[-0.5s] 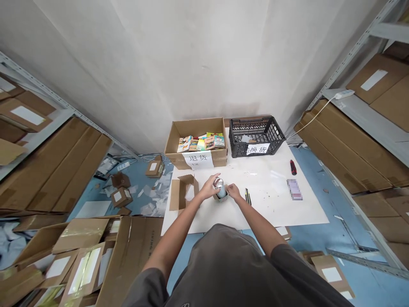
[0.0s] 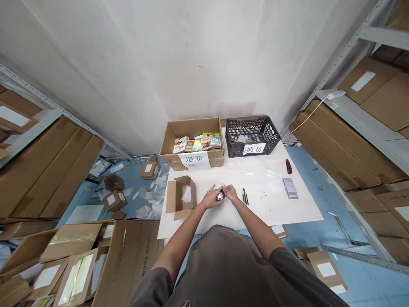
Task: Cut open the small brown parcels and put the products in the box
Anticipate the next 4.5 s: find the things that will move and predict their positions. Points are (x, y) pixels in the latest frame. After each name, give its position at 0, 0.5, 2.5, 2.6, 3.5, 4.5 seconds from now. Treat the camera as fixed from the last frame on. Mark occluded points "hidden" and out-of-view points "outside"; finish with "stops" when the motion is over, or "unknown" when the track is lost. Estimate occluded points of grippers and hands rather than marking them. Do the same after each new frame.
small green product box: (222, 197) (216, 195) (211, 188) (212, 187) (245, 132) (247, 145)

